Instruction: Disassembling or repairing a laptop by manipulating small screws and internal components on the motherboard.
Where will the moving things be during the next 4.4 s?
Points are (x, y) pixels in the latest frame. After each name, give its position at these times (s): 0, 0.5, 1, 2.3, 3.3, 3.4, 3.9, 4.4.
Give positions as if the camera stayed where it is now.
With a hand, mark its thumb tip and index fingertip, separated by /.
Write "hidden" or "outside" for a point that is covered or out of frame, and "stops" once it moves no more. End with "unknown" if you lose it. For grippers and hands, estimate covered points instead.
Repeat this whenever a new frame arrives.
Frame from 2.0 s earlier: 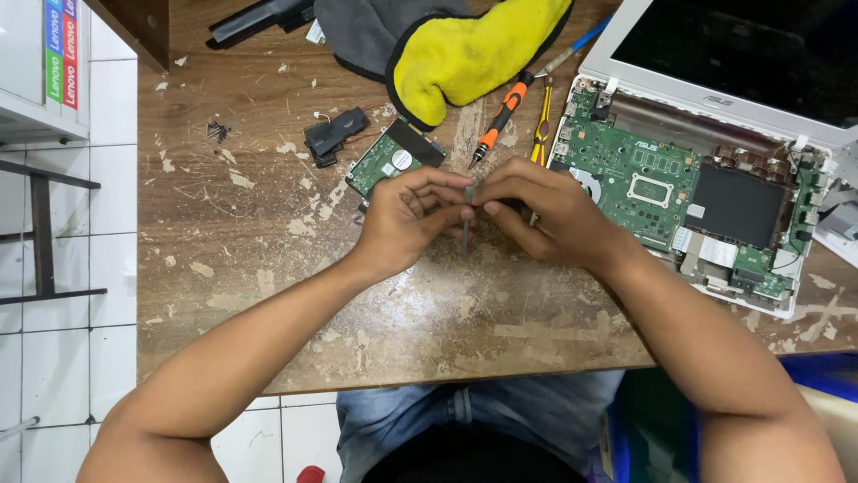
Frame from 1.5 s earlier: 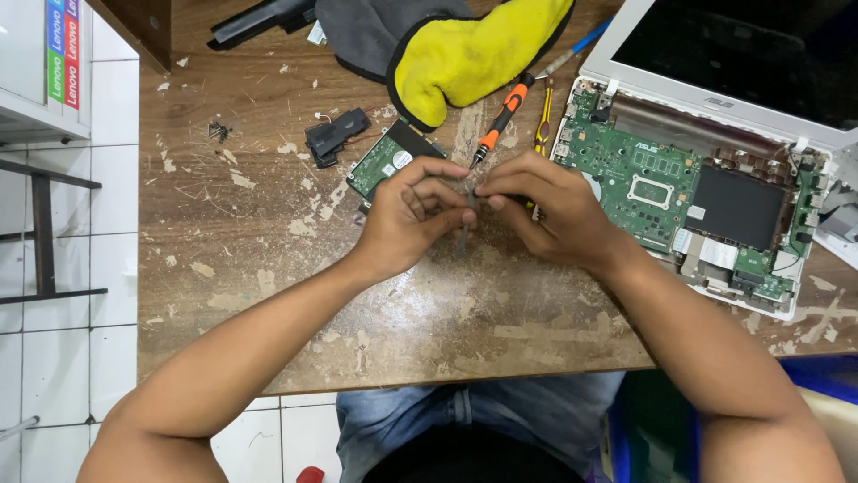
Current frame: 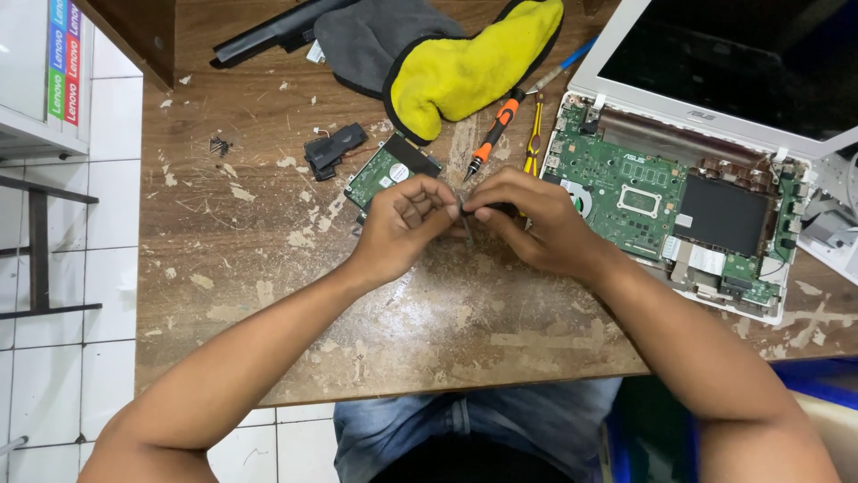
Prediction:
thin gray metal bracket: (463, 217) (454, 199) (449, 194) (450, 197) (446, 197) (449, 200) (446, 204) (455, 206)
left hand: (458, 211)/(459, 201) (438, 191)/(442, 187) (424, 185)/(429, 179) (430, 192)/(435, 188) (423, 190)/(428, 186) (423, 188)/(427, 186) (426, 190)/(429, 186) (449, 201)/(441, 187)
right hand: (473, 206)/(463, 206) (477, 210)/(468, 212) (485, 203)/(478, 206) (479, 214)/(477, 216) (483, 205)/(477, 211) (481, 210)/(475, 215) (469, 227)/(467, 230) (471, 231)/(472, 233)

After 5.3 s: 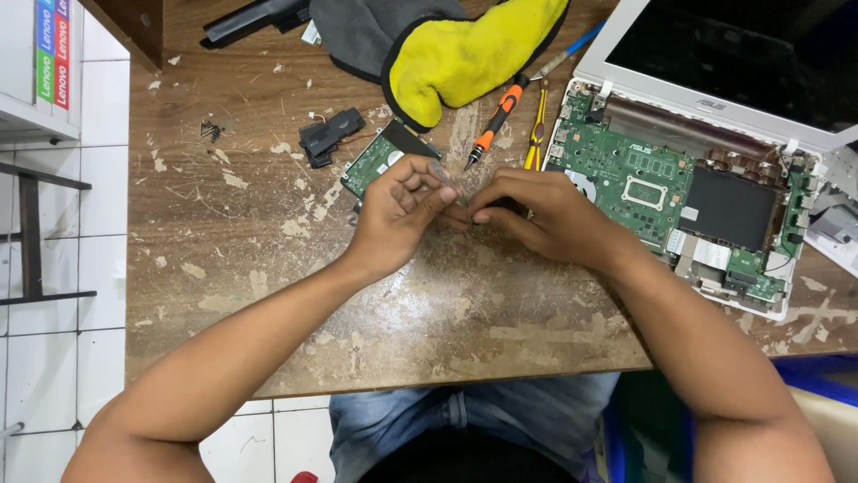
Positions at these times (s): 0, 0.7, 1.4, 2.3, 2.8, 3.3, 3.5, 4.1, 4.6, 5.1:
thin gray metal bracket: (453, 195) (470, 220) (462, 224) (463, 225) (461, 217) (462, 214) (462, 215) (460, 221) stops
left hand: (447, 191)/(445, 181) (467, 217)/(468, 202) (458, 231)/(467, 207) (460, 224)/(472, 207) (461, 212)/(474, 186) (462, 211)/(471, 180) (460, 212)/(469, 177) (452, 195)/(463, 185) (452, 203)/(449, 199) (446, 203)/(444, 198)
right hand: (470, 213)/(464, 213) (477, 203)/(468, 200) (474, 192)/(470, 190) (477, 197)/(471, 199) (481, 198)/(476, 199) (475, 198)/(465, 197) (473, 205)/(466, 203) (468, 219)/(461, 219) (466, 227)/(461, 223) (472, 255)/(473, 254)

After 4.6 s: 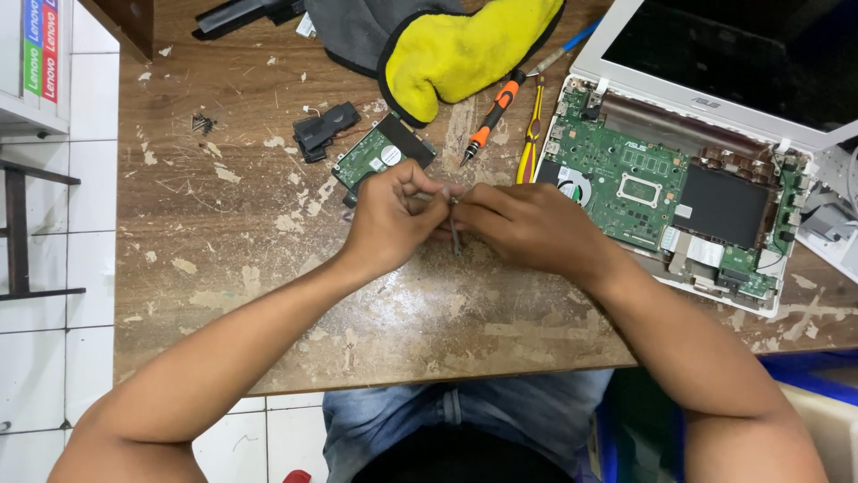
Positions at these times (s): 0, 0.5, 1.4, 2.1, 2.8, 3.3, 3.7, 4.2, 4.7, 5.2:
thin gray metal bracket: (453, 224) (454, 221) (453, 220) (454, 224) (455, 221) (451, 217) (458, 218) (455, 200) (446, 191) (448, 194)
left hand: (448, 198)/(445, 195) (442, 199)/(440, 194) (436, 203)/(432, 199) (438, 201)/(432, 196) (439, 198)/(435, 194) (438, 199)/(435, 192) (440, 198)/(436, 194) (453, 202)/(447, 183) (445, 192)/(438, 177) (444, 193)/(438, 178)
right hand: (462, 223)/(457, 219) (469, 251)/(469, 250) (466, 255)/(470, 254) (468, 261)/(469, 257) (466, 256)/(468, 255) (458, 244)/(463, 242) (454, 253)/(465, 253) (462, 226)/(463, 226) (458, 237)/(454, 234) (455, 247)/(459, 245)

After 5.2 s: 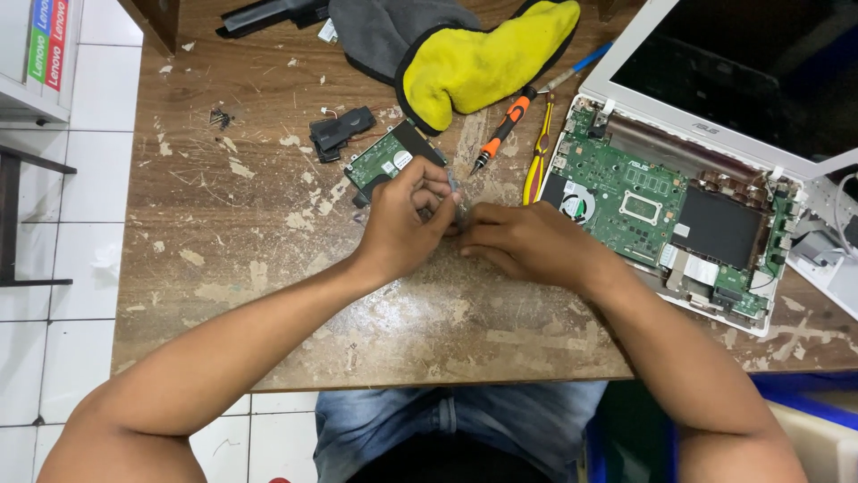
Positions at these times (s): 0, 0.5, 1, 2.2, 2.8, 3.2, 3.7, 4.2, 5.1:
thin gray metal bracket: (457, 200) (457, 201) (466, 212) (473, 218) (471, 215) stops
left hand: (453, 199)/(447, 185) (453, 199)/(448, 185) (456, 205)/(466, 189) (467, 237)/(480, 204) (466, 238)/(477, 200) (465, 234)/(476, 197) stops
right hand: (461, 251)/(466, 251) (462, 244)/(468, 247) (465, 223)/(460, 224) (488, 192)/(485, 196) (487, 196)/(487, 196) (490, 195)/(490, 199) (482, 201)/(485, 206) (491, 190)/(488, 194) (479, 207)/(482, 212)

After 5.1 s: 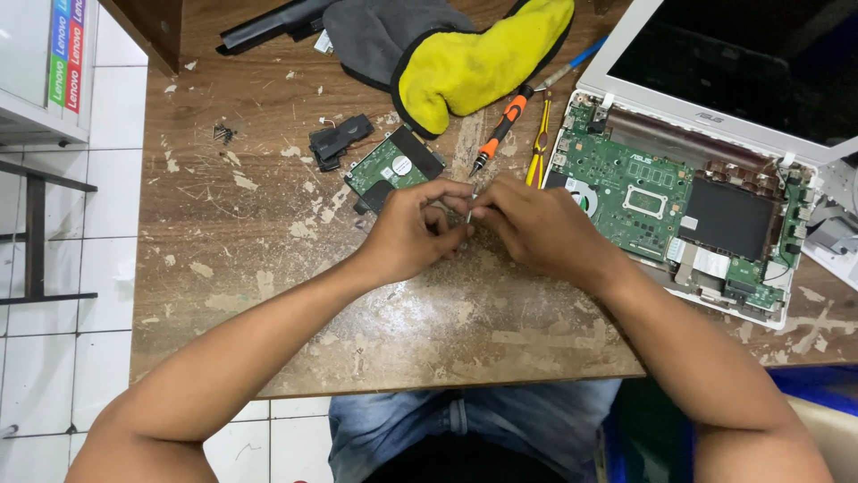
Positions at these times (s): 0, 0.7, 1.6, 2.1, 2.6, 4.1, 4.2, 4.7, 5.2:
left hand: (465, 234)/(475, 194) (463, 236)/(474, 196) (466, 233)/(475, 192) (462, 215)/(471, 182) (461, 204)/(458, 182) (460, 199)/(463, 178) (460, 199)/(463, 182) (460, 201)/(463, 193) (456, 202)/(463, 198)
right hand: (476, 209)/(480, 214) (477, 209)/(486, 213) (486, 191)/(498, 190) (476, 210)/(486, 207) (475, 222)/(483, 216) (474, 216)/(480, 214) (476, 213)/(481, 211) (474, 223)/(481, 221) (474, 212)/(482, 212)

